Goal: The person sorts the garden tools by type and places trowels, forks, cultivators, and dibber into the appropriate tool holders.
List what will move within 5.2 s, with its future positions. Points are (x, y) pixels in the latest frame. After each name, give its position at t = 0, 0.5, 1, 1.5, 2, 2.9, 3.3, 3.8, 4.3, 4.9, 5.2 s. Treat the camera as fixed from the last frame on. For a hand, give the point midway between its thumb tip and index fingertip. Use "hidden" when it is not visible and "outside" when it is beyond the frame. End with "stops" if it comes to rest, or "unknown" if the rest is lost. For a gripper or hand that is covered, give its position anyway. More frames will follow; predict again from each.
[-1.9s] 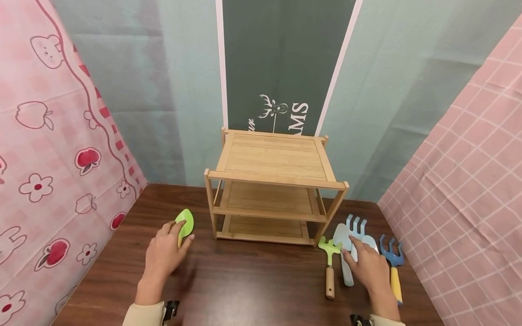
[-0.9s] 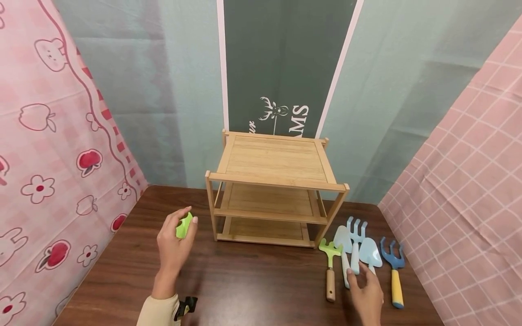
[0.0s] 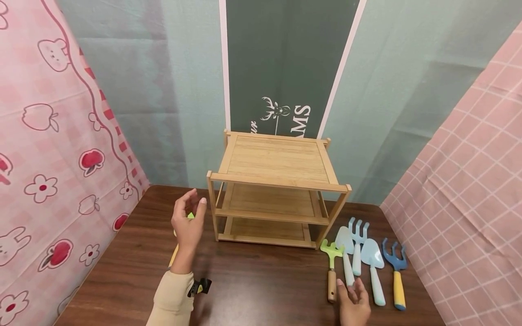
green hand rake with wooden handle: (332, 268) (332, 268) (332, 268) (332, 268) (332, 268) (333, 268) (336, 268) (338, 268) (344, 266) (354, 260) (357, 255)
left hand: (201, 197) (203, 187) (206, 183) (211, 178) (215, 173) stops
right hand: (360, 284) (351, 287) (343, 289) (341, 288) (338, 290) (343, 291) (351, 289) (354, 288) (363, 288) (370, 279) (376, 277)

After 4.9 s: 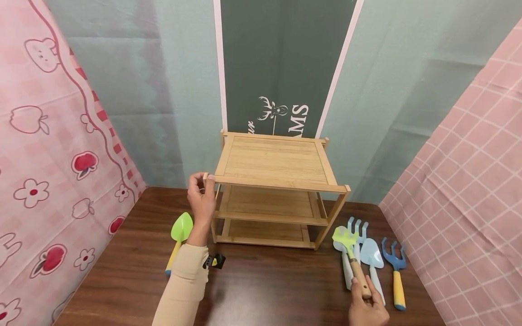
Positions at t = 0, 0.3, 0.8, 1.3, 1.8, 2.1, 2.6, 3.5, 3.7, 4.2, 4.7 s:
green hand rake with wooden handle: (353, 261) (357, 256) (366, 248) (373, 239) (375, 227) (375, 221) (377, 210) (362, 192) (357, 187) (345, 176) (337, 167)
right hand: (370, 280) (376, 278) (387, 270) (395, 262) (397, 251) (398, 243) (400, 232) (384, 210) (379, 204) (367, 190) (357, 177)

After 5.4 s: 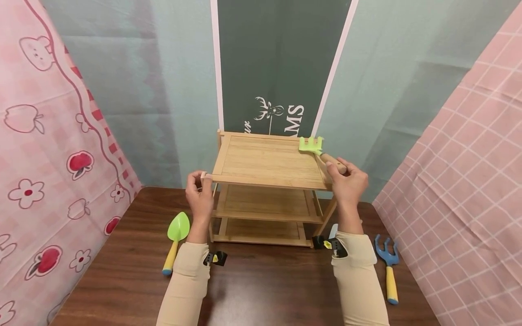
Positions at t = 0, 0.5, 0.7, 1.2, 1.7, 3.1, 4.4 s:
green hand rake with wooden handle: (322, 157) (313, 154) (311, 154) (307, 155) stops
right hand: (341, 160) (327, 158) (326, 161) (322, 166) (321, 174) (322, 185) (341, 213)

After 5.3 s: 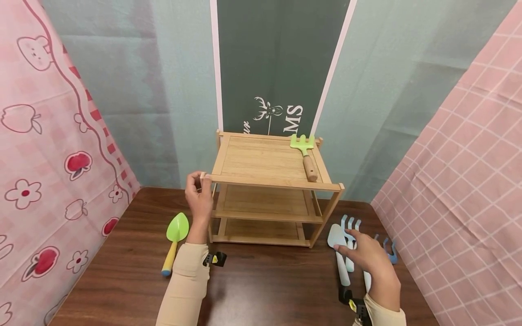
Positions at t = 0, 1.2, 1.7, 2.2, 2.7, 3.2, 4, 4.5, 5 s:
right hand: (348, 241) (350, 266) (356, 264) (356, 270) (352, 274) (349, 277) (358, 267) (359, 266) (364, 265)

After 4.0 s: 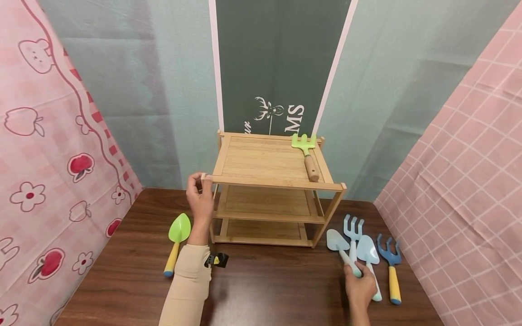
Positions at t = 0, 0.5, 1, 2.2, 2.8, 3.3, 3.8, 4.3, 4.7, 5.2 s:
light blue trowel: (343, 253) (342, 251) (347, 252) (360, 235) (368, 222) (375, 212) (371, 195) (363, 185) (356, 177) (337, 172)
right hand: (361, 268) (362, 267) (367, 266) (383, 255) (393, 245) (402, 236) (403, 220) (393, 207) (384, 197) (364, 189)

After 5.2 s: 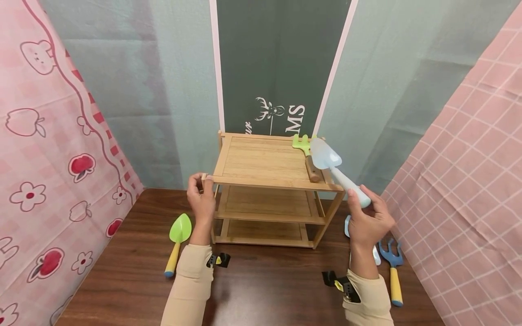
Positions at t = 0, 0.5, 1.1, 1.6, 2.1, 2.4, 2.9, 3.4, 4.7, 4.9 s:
light blue trowel: (338, 172) (322, 167) (306, 161) (295, 157) (287, 154) (284, 155) (281, 160) (277, 174) (289, 211) (296, 216)
right hand: (365, 189) (348, 179) (331, 168) (315, 160) (307, 157) (305, 159) (304, 166) (302, 184) (323, 227) (331, 235)

